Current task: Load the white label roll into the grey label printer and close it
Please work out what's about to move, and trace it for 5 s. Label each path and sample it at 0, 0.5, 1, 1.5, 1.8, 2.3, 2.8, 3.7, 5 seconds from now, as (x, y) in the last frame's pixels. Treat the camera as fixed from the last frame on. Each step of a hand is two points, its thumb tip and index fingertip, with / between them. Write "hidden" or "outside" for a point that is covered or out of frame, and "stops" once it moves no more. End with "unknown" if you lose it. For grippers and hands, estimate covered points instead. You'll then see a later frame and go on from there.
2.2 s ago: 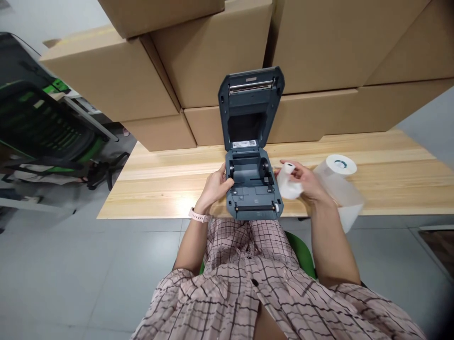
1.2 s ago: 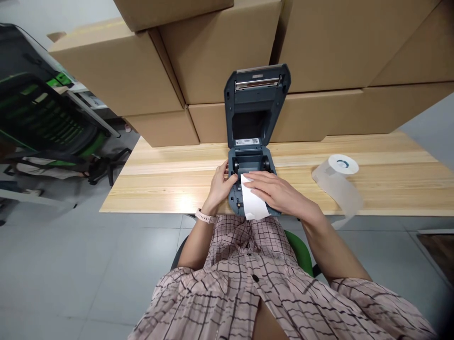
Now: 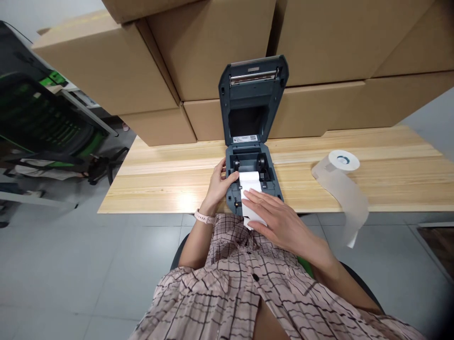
grey label printer: (250, 151) (250, 151) (250, 153) (253, 175) (253, 177) (253, 175) (253, 176) (256, 165) (250, 150)
small white label roll: (250, 179) (251, 179) (251, 181) hidden hidden hidden hidden (252, 178) (314, 170)
left hand: (239, 171)/(230, 157) (248, 187)/(227, 162) (252, 206)/(221, 177) (236, 210)/(204, 177) (246, 190)/(223, 166) (247, 219)/(253, 239) (267, 221)/(272, 236) (212, 179)/(223, 157) (232, 175)/(231, 147)
right hand: (248, 221)/(239, 202) (257, 229)/(243, 209) (306, 41)/(279, 51) (276, 183)/(258, 172) (271, 189)/(262, 170) (272, 190)/(260, 183) (265, 192)/(255, 189) (300, 176)/(297, 135) (317, 164)/(294, 142)

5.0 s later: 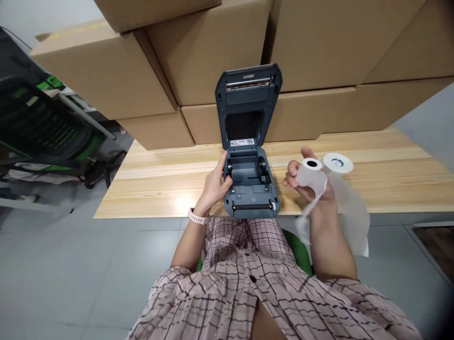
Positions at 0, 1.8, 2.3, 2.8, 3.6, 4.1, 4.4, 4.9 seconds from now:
small white label roll: (309, 173) (288, 174) stops
large white label roll: (336, 168) (322, 164) (249, 170) stops
right hand: (312, 167)/(289, 145) (308, 172)/(309, 165) (256, 185)/(250, 167) (247, 185)/(246, 171) (256, 210)/(242, 199) (265, 237)/(242, 209) (276, 222)/(239, 214) (279, 225)/(241, 221)

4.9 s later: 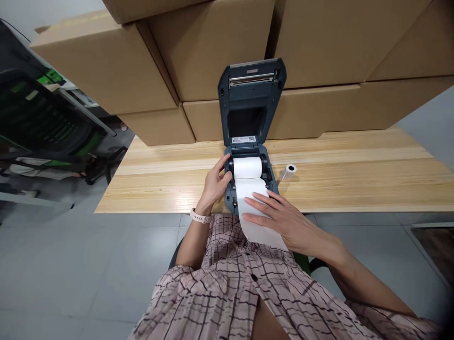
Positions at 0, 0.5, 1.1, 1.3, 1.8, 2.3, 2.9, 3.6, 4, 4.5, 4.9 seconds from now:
grey label printer: (248, 151) (248, 151) (253, 173) (252, 174) (252, 176) (251, 178) (251, 175) (252, 176) (252, 175) (254, 158) (249, 151)
left hand: (232, 172)/(231, 154) (246, 202)/(221, 175) (240, 213)/(214, 179) (232, 195)/(215, 171) (241, 194)/(221, 170) (259, 235)/(260, 237) (217, 202)/(220, 212) (238, 209)/(223, 181) (219, 205)/(223, 180) (199, 155)/(221, 139) (232, 160)/(228, 150)
right hand: (278, 222)/(241, 217) (314, 121)/(296, 109) (276, 174)/(259, 168) (273, 189)/(262, 178) (271, 193)/(263, 188) (272, 191)/(261, 188) (252, 194)/(250, 193) (284, 190)/(274, 169) (288, 200)/(278, 170) (308, 118)/(280, 93) (282, 53)/(268, 60)

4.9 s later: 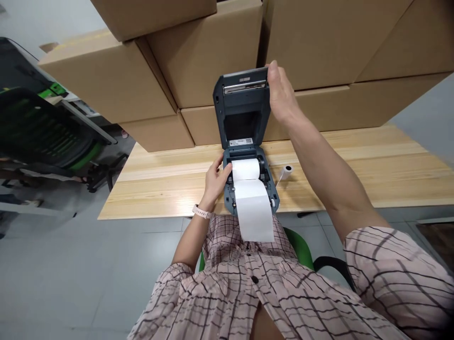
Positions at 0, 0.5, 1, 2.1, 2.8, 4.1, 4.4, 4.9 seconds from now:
small white label roll: (286, 173) (286, 173) (286, 173) (286, 173) (287, 170) (244, 177) stops
large white label roll: (245, 170) (245, 169) (248, 171) (320, 164) stops
left hand: (230, 162)/(226, 153) (229, 162)/(228, 165) (230, 161)/(228, 164) (230, 162)/(229, 167) (230, 162)/(229, 166) (235, 161)/(226, 160) stops
right hand: (271, 61)/(260, 67) (243, 164)/(239, 156) (248, 179)/(236, 168) (337, 182)/(341, 164) (279, 172)/(273, 156) (244, 190)/(239, 186) (245, 205)/(241, 193) (247, 210)/(237, 203)

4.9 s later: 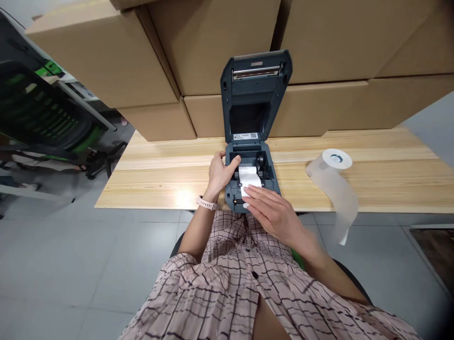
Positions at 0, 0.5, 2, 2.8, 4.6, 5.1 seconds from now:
grey label printer: (249, 147) (249, 147) (249, 147) (248, 146) (253, 150) (252, 174)
left hand: (238, 156)/(230, 154) (238, 155)/(229, 155) (239, 155)/(229, 155) (238, 156)/(230, 146) (249, 206)/(213, 177) (238, 186)/(217, 163)
right hand: (248, 207)/(238, 199) (248, 205)/(241, 204) (254, 209)/(247, 208) (249, 211)/(246, 216) (312, 47)/(265, 72) (267, 191)/(260, 171)

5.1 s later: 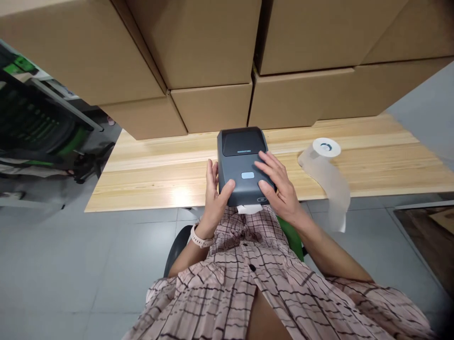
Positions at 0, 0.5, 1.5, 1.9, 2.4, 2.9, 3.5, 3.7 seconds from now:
grey label printer: (245, 167) (245, 166) (245, 166) (250, 159) (242, 143) stops
small white label roll: hidden hidden hidden (244, 169) (244, 169) (241, 171) (294, 176) (288, 169)
left hand: (231, 180)/(209, 158) (219, 201)/(219, 196) (212, 195)/(219, 208) (200, 149)/(212, 132) (233, 163)/(223, 141) (230, 165)/(224, 140) (226, 166)/(226, 144) (226, 165)/(226, 145)
right hand: (260, 183)/(253, 164) (263, 183)/(255, 168) (259, 188)/(248, 177) (290, 152)/(289, 109) (291, 63)/(293, 42) (235, 166)/(232, 168) (288, 181)/(292, 170) (281, 174)/(287, 165)

